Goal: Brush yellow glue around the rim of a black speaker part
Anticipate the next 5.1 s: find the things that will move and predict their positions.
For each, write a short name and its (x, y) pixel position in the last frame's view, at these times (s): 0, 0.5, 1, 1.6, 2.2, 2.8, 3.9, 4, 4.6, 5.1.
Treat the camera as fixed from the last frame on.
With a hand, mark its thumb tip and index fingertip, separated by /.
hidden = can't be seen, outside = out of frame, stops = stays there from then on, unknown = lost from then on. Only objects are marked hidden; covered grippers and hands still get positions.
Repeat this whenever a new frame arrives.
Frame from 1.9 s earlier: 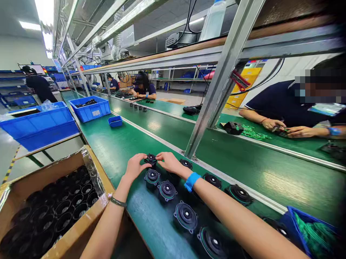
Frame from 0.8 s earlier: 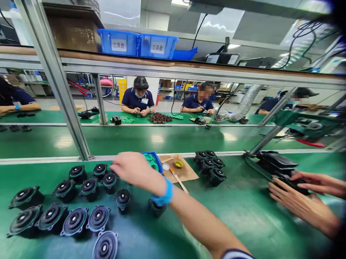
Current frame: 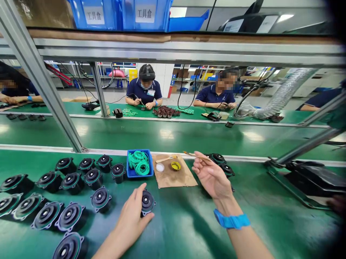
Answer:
wooden-handled glue brush: (198, 157) (187, 160) (183, 159) (186, 162) (188, 167) (183, 192) (179, 208) (180, 210) (178, 219) (178, 219)
right hand: (202, 166)/(193, 157) (188, 157)/(185, 162) (182, 156)/(182, 163) (185, 160)/(186, 165) (186, 165)/(185, 167) (187, 193)/(184, 196) (179, 208)/(176, 208) (180, 211)/(176, 210) (177, 220)/(175, 219) (179, 221)/(175, 218)

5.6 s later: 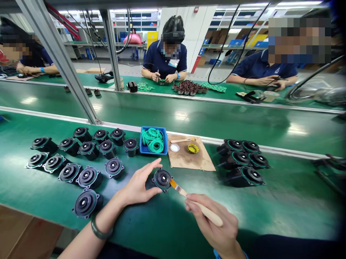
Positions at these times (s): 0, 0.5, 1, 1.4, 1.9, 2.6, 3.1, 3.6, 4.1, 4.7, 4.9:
wooden-handled glue brush: (196, 203) (196, 205) (198, 206) (199, 208) (200, 212) (223, 225) (203, 199) (201, 199) (201, 194) (196, 180) (199, 174)
left hand: (160, 190)/(160, 160) (163, 196)/(162, 162) (164, 201)/(163, 162) (164, 198)/(162, 162) (169, 200)/(162, 166) (169, 199)/(159, 165) (166, 197)/(160, 165) stops
right hand: (192, 200)/(190, 199) (195, 202)/(191, 201) (195, 203)/(191, 202) (196, 206)/(193, 206) (195, 209)/(192, 208) (211, 219)/(210, 214) (203, 199)/(199, 198) (197, 197)/(194, 197) (200, 192)/(198, 196) (193, 177)/(194, 189) (197, 173)/(198, 181)

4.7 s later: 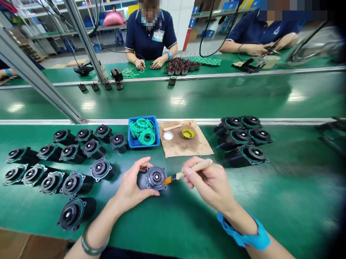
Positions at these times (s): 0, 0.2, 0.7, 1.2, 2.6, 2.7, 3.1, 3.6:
black round speaker part: (156, 178) (156, 178) (156, 183) (157, 186) (159, 190) stops
wooden-handled glue brush: (188, 172) (191, 165) (210, 204) (201, 204) (211, 190) (208, 188) (207, 192) (205, 191)
left hand: (159, 195)/(150, 159) (159, 194)/(150, 158) (157, 197)/(150, 162) (156, 200)/(151, 168) (160, 203)/(158, 171) stops
right hand: (185, 169)/(187, 182) (189, 163)/(191, 173) (206, 200)/(198, 202) (203, 208)/(191, 203) (210, 190)/(202, 188) (207, 188)/(199, 185) (202, 189)/(197, 188) (201, 188)/(195, 187)

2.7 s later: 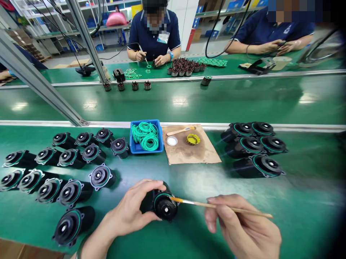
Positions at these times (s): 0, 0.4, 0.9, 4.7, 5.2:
black round speaker part: (163, 204) (163, 204) (164, 205) (217, 165) (224, 160)
wooden-handled glue brush: (220, 207) (218, 211) (216, 211) hidden (334, 184)
left hand: (163, 218)/(162, 184) (163, 217)/(162, 185) (163, 219)/(163, 186) (216, 179)/(205, 148) (232, 172)/(213, 144)

